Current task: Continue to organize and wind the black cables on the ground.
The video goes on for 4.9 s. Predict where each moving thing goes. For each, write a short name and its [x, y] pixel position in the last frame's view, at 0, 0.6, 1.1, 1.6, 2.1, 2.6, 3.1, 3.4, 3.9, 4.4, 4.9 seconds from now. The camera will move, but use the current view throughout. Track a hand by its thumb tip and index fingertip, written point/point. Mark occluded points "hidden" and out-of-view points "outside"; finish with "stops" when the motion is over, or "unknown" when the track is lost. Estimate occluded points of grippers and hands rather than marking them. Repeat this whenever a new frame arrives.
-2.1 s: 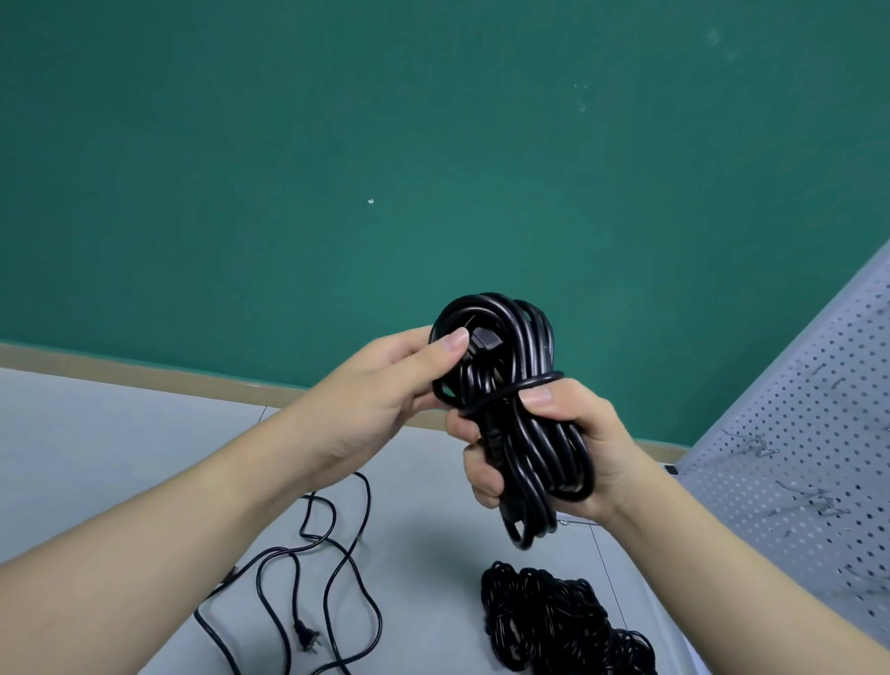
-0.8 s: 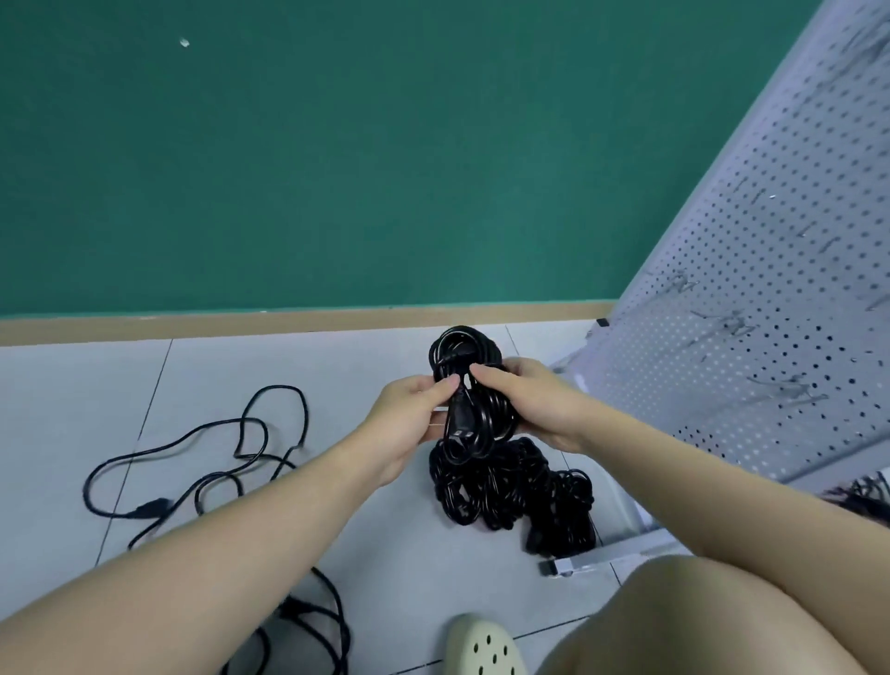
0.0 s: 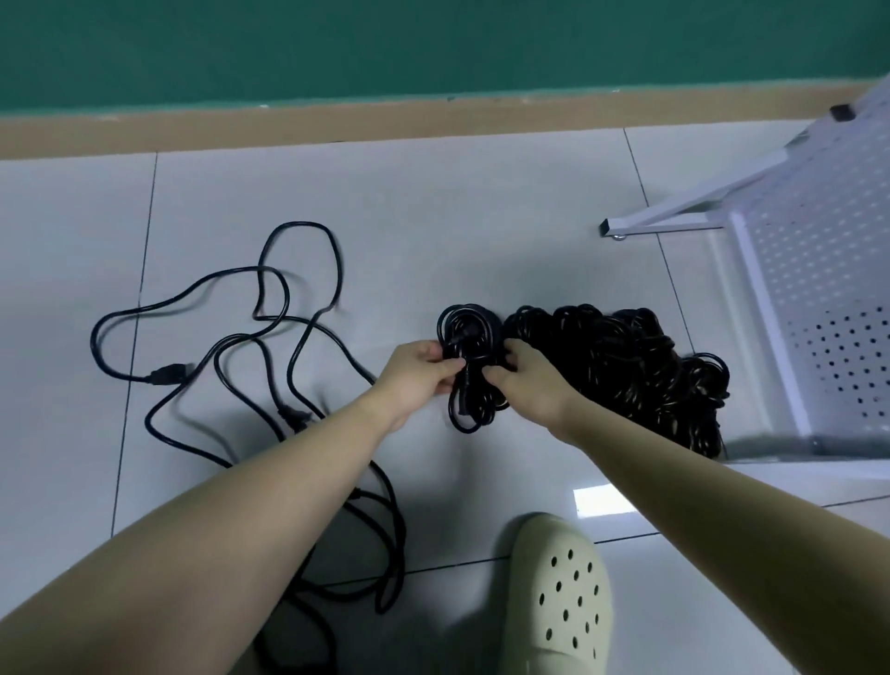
black power cable: [222, 345] [222, 345] [222, 345] [193, 376] [111, 362] hidden hidden hidden hidden outside outside
left hand: [459, 368]/[460, 360] [236, 253]/[247, 255] [80, 361]/[99, 357] [155, 384]/[154, 377] [44, 251]/[37, 268] unknown
right hand: [492, 371]/[485, 364] [405, 256]/[411, 245] [185, 320]/[184, 316] [219, 335]/[205, 341] [69, 277]/[87, 254] unknown

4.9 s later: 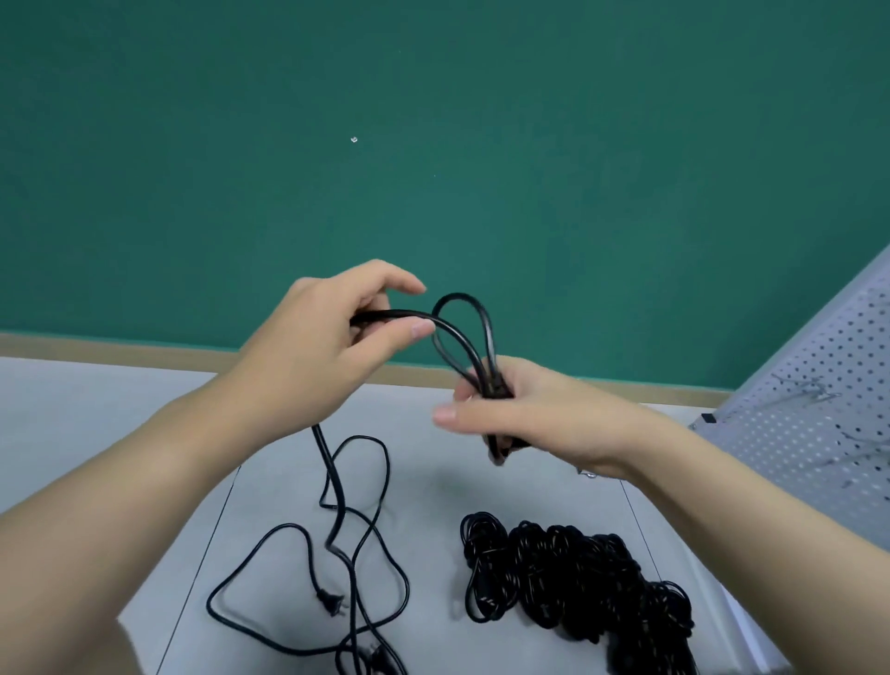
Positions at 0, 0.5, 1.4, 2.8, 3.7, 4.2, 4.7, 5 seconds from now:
black power cable: [473, 369] [497, 374] [550, 345] [524, 381] [519, 430] [505, 436] [506, 442] [637, 326]
left hand: [426, 319]/[420, 302] [437, 311]/[408, 368] [462, 370]/[474, 419] [498, 362]/[474, 378] [499, 361]/[509, 382] [472, 367]/[504, 382] [498, 383]/[495, 395] [443, 348]/[416, 401]
right hand: [428, 423]/[464, 410] [473, 395]/[476, 426] [525, 356]/[518, 378] [480, 353]/[476, 408] [496, 465]/[486, 471] [463, 454]/[459, 472] [440, 470]/[463, 473] [588, 292]/[595, 302]

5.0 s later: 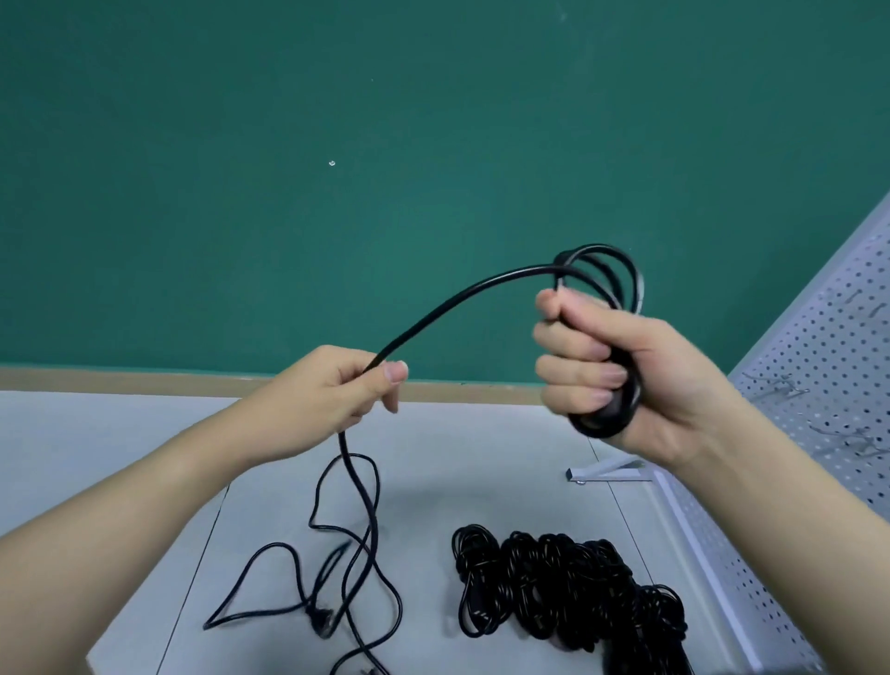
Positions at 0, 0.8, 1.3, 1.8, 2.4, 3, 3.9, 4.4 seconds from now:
black power cable: [598, 334] [509, 372] [594, 336] [530, 399] [453, 434] [525, 371] [639, 330] [501, 449]
left hand: [415, 362]/[393, 414] [483, 447]/[464, 484] [468, 432]/[426, 466] [459, 404]/[394, 399] [411, 294]/[365, 346] [445, 383]/[449, 428] [446, 391]/[414, 430] [479, 404]/[423, 400]
right hand: [549, 303]/[555, 313] [447, 380]/[451, 386] [545, 301]/[576, 323] [484, 351]/[473, 397] [416, 462]/[369, 470] [476, 378]/[459, 357] [611, 259]/[596, 304] [465, 490]/[433, 473]

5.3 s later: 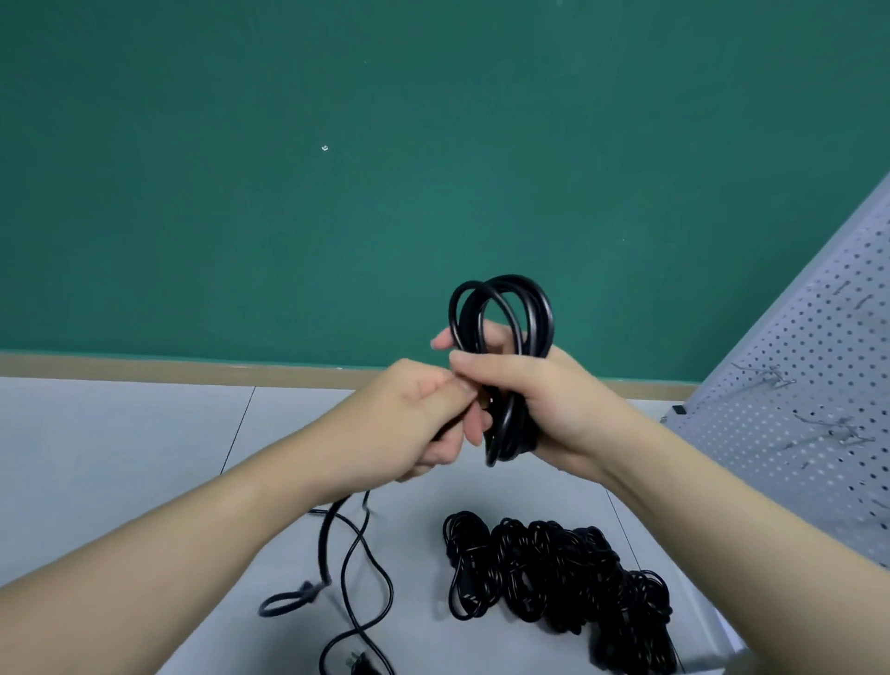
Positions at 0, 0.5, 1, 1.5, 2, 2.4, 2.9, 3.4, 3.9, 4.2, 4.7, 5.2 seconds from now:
black power cable: [506, 362] [613, 312] [504, 396] [516, 380] [543, 345] [519, 351] [639, 308] [525, 415] [499, 457] [491, 446] [469, 445] [499, 401]
left hand: [470, 374]/[462, 436] [468, 393]/[427, 437] [489, 397]/[495, 407] [417, 287]/[390, 337] [463, 375]/[470, 427] [467, 380]/[469, 437] [467, 397]/[445, 437] [498, 422]/[469, 439] [491, 438]/[456, 388] [483, 415]/[428, 419] [481, 403]/[420, 399] [453, 375]/[406, 392]
right hand: [448, 370]/[433, 359] [563, 277]/[590, 295] [432, 428]/[418, 404] [517, 423]/[420, 383] [509, 384]/[475, 346] [479, 377]/[454, 319] [598, 279]/[597, 280] [462, 442]/[474, 431] [493, 505]/[421, 496] [474, 489]/[436, 495] [481, 528]/[423, 493] [531, 444]/[496, 438]

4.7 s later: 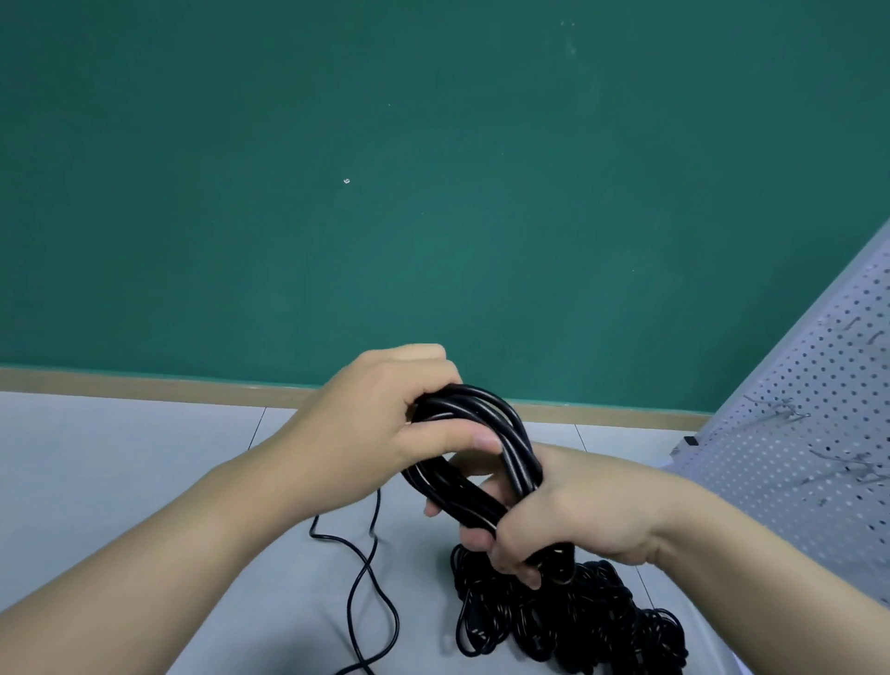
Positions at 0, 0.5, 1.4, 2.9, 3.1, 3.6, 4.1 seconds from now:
black power cable: [489, 476] [518, 432] [514, 384] [497, 400] [507, 394] [485, 399] [485, 399]
left hand: [503, 435]/[442, 429] [475, 407]/[429, 421] [467, 370]/[452, 421] [484, 366]/[472, 434] [503, 392]/[449, 429] [497, 398]/[466, 432] [484, 397]/[486, 420]
right hand: [501, 560]/[442, 523] [548, 476]/[513, 468] [521, 431]/[466, 422] [451, 462]/[477, 436] [464, 451]/[493, 452] [448, 466]/[457, 447] [442, 468]/[453, 456]

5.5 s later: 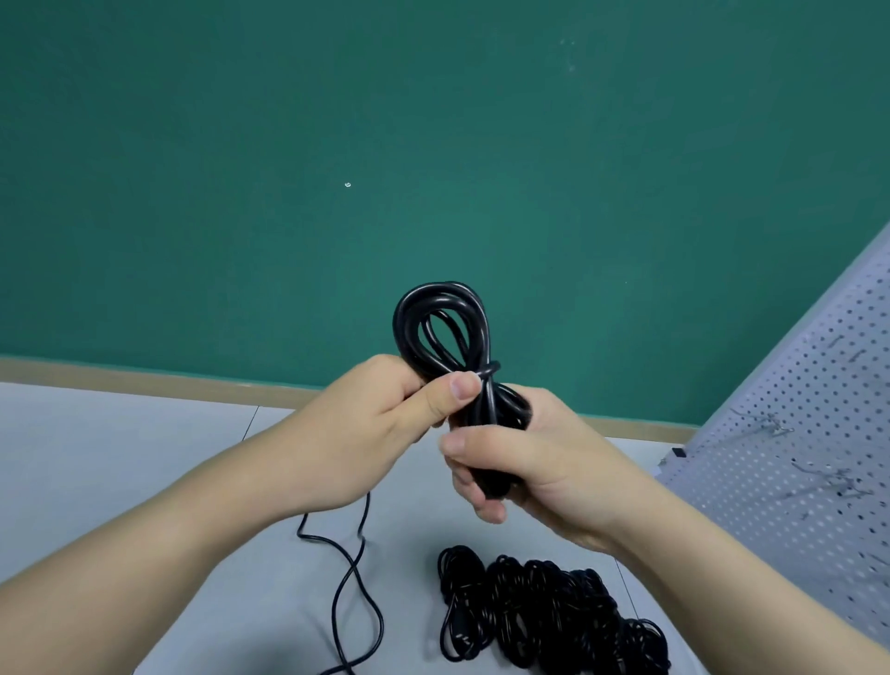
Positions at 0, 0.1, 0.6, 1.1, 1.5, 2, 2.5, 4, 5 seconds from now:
black power cable: [469, 383] [470, 382] [468, 367] [483, 413] [490, 398] [508, 399] [559, 373] [529, 377] [509, 387]
left hand: [486, 364]/[406, 437] [482, 371]/[419, 456] [486, 367]/[427, 434] [481, 419]/[451, 465] [474, 382]/[462, 389] [474, 368]/[478, 380] [502, 367]/[494, 381] [478, 376]/[501, 382] [520, 366]/[476, 410]
right hand: [442, 446]/[472, 455] [441, 439]/[473, 449] [458, 413]/[497, 430] [453, 437]/[454, 417] [457, 404]/[454, 383] [457, 403]/[459, 371] [508, 382]/[538, 370] [520, 344]/[511, 349] [508, 360]/[497, 372]

